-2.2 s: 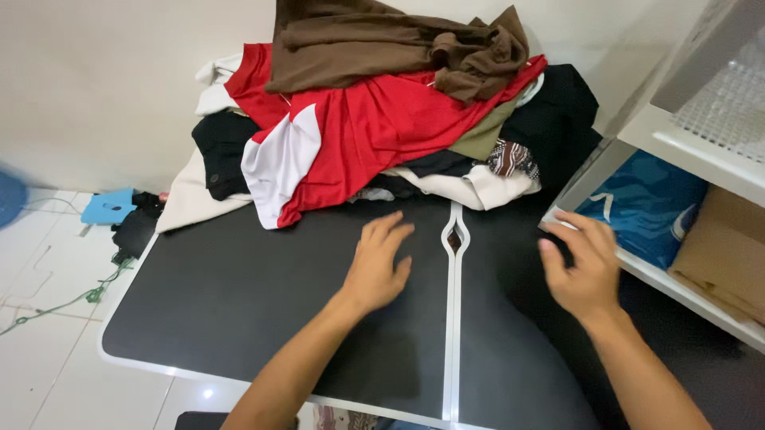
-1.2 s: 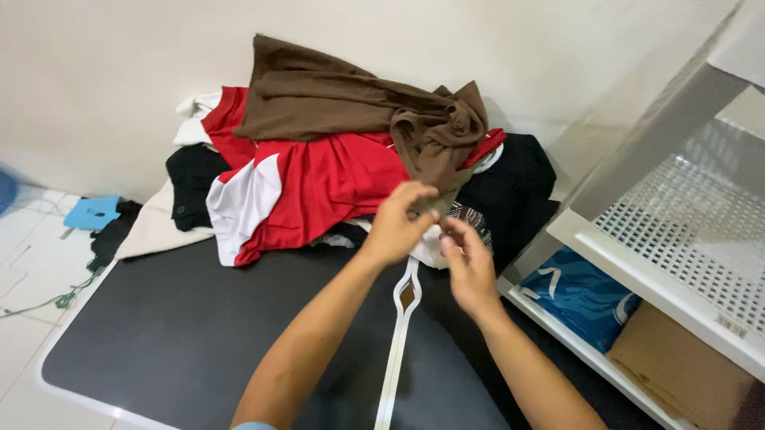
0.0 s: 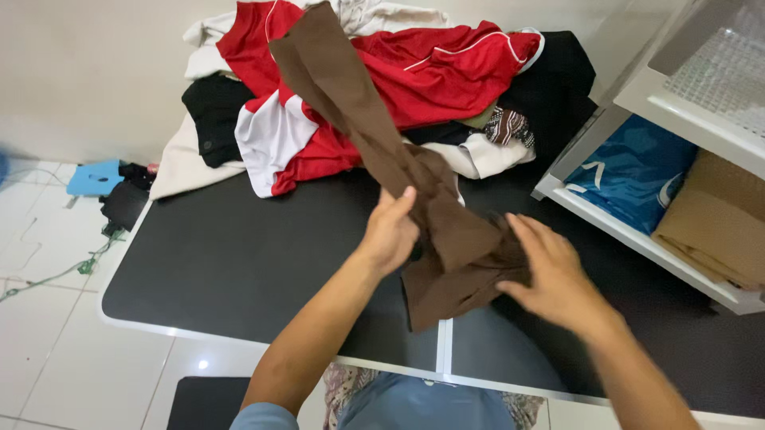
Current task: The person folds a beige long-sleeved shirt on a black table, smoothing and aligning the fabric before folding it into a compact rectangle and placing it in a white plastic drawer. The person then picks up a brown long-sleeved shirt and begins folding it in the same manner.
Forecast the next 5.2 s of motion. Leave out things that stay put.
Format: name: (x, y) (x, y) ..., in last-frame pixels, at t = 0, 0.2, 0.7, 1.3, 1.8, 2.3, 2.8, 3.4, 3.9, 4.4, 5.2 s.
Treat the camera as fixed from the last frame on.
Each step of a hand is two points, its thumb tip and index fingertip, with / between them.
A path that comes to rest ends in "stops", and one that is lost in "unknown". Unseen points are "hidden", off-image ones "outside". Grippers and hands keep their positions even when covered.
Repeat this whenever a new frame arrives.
brown shirt: (418, 197) (411, 205) (508, 253) (557, 222) (492, 252) (394, 201) (370, 248) (365, 248) (364, 244) (374, 254) (390, 263)
left hand: (412, 192)/(411, 164) (404, 208)/(416, 185) (392, 308)/(382, 298) (364, 194)/(376, 177) (234, 231)/(241, 210) (227, 93)/(203, 75) (333, 258)/(331, 230) (430, 333)/(440, 295) (414, 353)/(438, 281) (409, 339)/(427, 284) (474, 160)/(468, 149)
right hand: (501, 286)/(507, 222) (523, 260)/(500, 223) (628, 167)/(608, 129) (655, 121)/(677, 58) (589, 110)/(604, 51) unknown

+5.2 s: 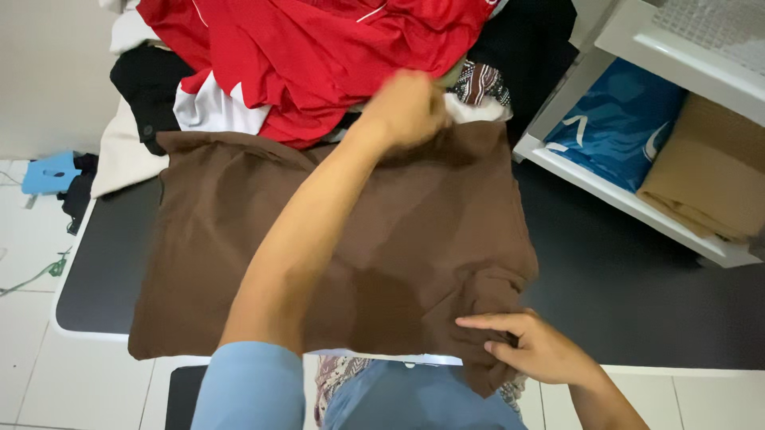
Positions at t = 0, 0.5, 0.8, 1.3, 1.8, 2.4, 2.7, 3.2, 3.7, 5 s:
brown shirt: (359, 245) (346, 230) (351, 234) (361, 226) (358, 231) (375, 224) (377, 219) (364, 217) (373, 211) (374, 219)
left hand: (443, 123)/(436, 111) (263, 190)/(260, 155) (254, 193)/(251, 167) (281, 172)/(266, 146) (244, 273)/(221, 238) (281, 234)/(269, 202) (302, 204)/(287, 167) (432, 341)/(443, 286) (446, 304)/(469, 277) (424, 303)/(439, 304)
right hand: (489, 345)/(458, 317) (493, 337)/(473, 310) (492, 358)/(463, 338) (521, 290)/(514, 281) (444, 218)/(464, 177) (466, 325)/(461, 301) (481, 377)/(445, 322) (514, 299)/(515, 296) (509, 306)/(517, 280) (493, 309)/(483, 298)

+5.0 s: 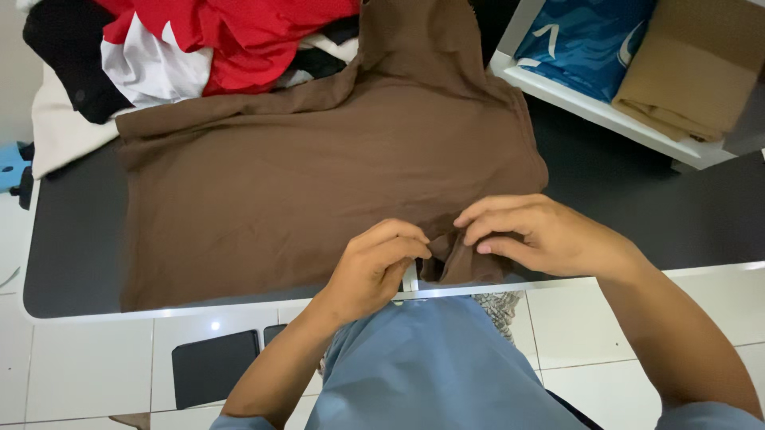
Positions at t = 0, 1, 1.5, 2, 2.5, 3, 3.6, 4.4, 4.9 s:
left hand: (410, 256)/(423, 254) (416, 264)/(425, 257) (415, 275)/(423, 268) (407, 254)/(408, 247) (413, 258)/(411, 248) (450, 282)/(461, 266) (441, 296)/(466, 276) (416, 315)/(435, 283) (241, 247)/(200, 212)
right hand: (480, 253)/(469, 244) (510, 264)/(503, 255) (545, 291)/(559, 273) (547, 283)/(560, 274) (531, 268)/(536, 251) (472, 302)/(465, 252) (555, 196)/(544, 192) (556, 194)/(543, 178) (472, 262)/(481, 168)

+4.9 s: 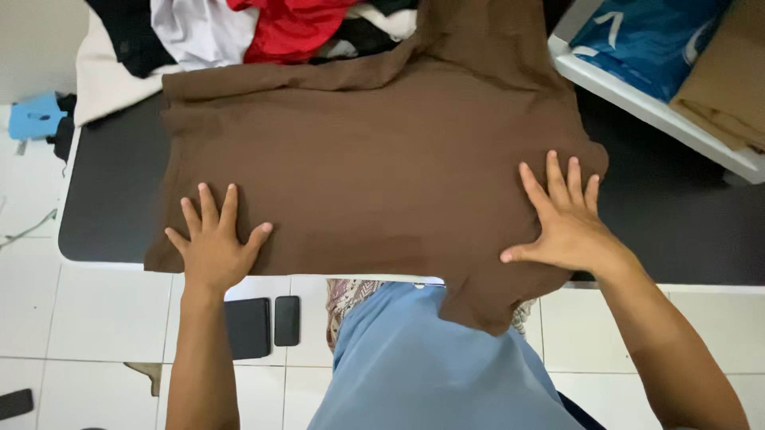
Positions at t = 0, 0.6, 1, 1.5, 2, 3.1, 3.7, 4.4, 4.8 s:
left hand: (270, 230)/(231, 191) (272, 173)/(249, 142) (256, 221)/(231, 191) (247, 212)/(219, 183) (293, 158)/(272, 121) (499, 327)/(538, 264) (473, 245)/(478, 243) (474, 321)/(507, 303) (488, 267)/(502, 247)
right hand: (501, 262)/(519, 167) (480, 278)/(478, 193) (364, 180)/(357, 147) (361, 200)/(350, 150) (414, 262)/(391, 175) (540, 257)/(526, 244) (578, 224)/(569, 200) (591, 228)/(589, 204) (505, 315)/(508, 247)

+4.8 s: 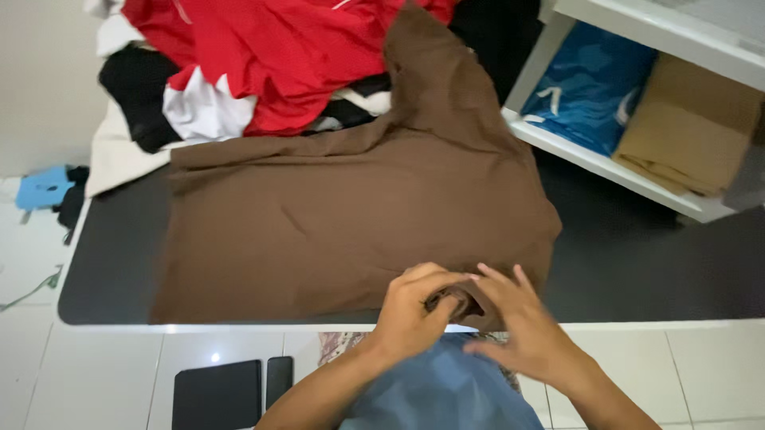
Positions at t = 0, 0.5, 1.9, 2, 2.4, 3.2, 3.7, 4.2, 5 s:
brown shirt: (371, 215) (374, 218) (371, 218) (371, 213) (362, 196) (368, 186) (362, 189) (362, 189) (371, 195)
left hand: (453, 298)/(464, 278) (365, 310)/(365, 273) (146, 324)/(147, 315) (144, 312)/(140, 304) (146, 245)/(140, 246) (155, 225)/(149, 212) (159, 228)/(142, 208) (156, 235)/(140, 214) (160, 248)/(144, 223)
right hand: (475, 344)/(472, 279) (516, 296)/(499, 297) (558, 303)/(529, 297) (559, 272)/(538, 267) (516, 182)/(509, 178) (496, 168)/(499, 179) (502, 171)/(511, 168) (518, 238)/(538, 231) (552, 244)/(557, 239)

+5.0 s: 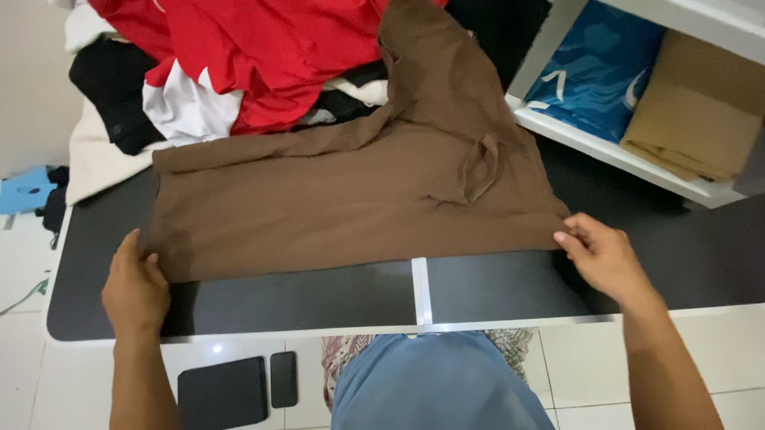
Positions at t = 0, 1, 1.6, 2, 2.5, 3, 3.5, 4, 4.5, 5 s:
brown shirt: (371, 193) (395, 216) (389, 221) (390, 212) (386, 212) (395, 214) stops
left hand: (154, 258)/(135, 233) (194, 255)/(201, 240) (232, 261)/(227, 249) (323, 297)/(304, 257) (231, 284)/(203, 257) (374, 258)/(366, 226) (548, 250)/(570, 238) (544, 217)/(563, 210) (530, 256)/(561, 235) (424, 268)/(434, 242)
right hand: (558, 235)/(563, 230) (463, 242)/(453, 219) (436, 245)/(427, 227) (379, 290)/(369, 251) (378, 294)/(364, 250) (592, 257)/(595, 233) (586, 300)/(594, 271) (597, 272)/(606, 281) (600, 259)/(612, 250) (554, 218)/(548, 199)

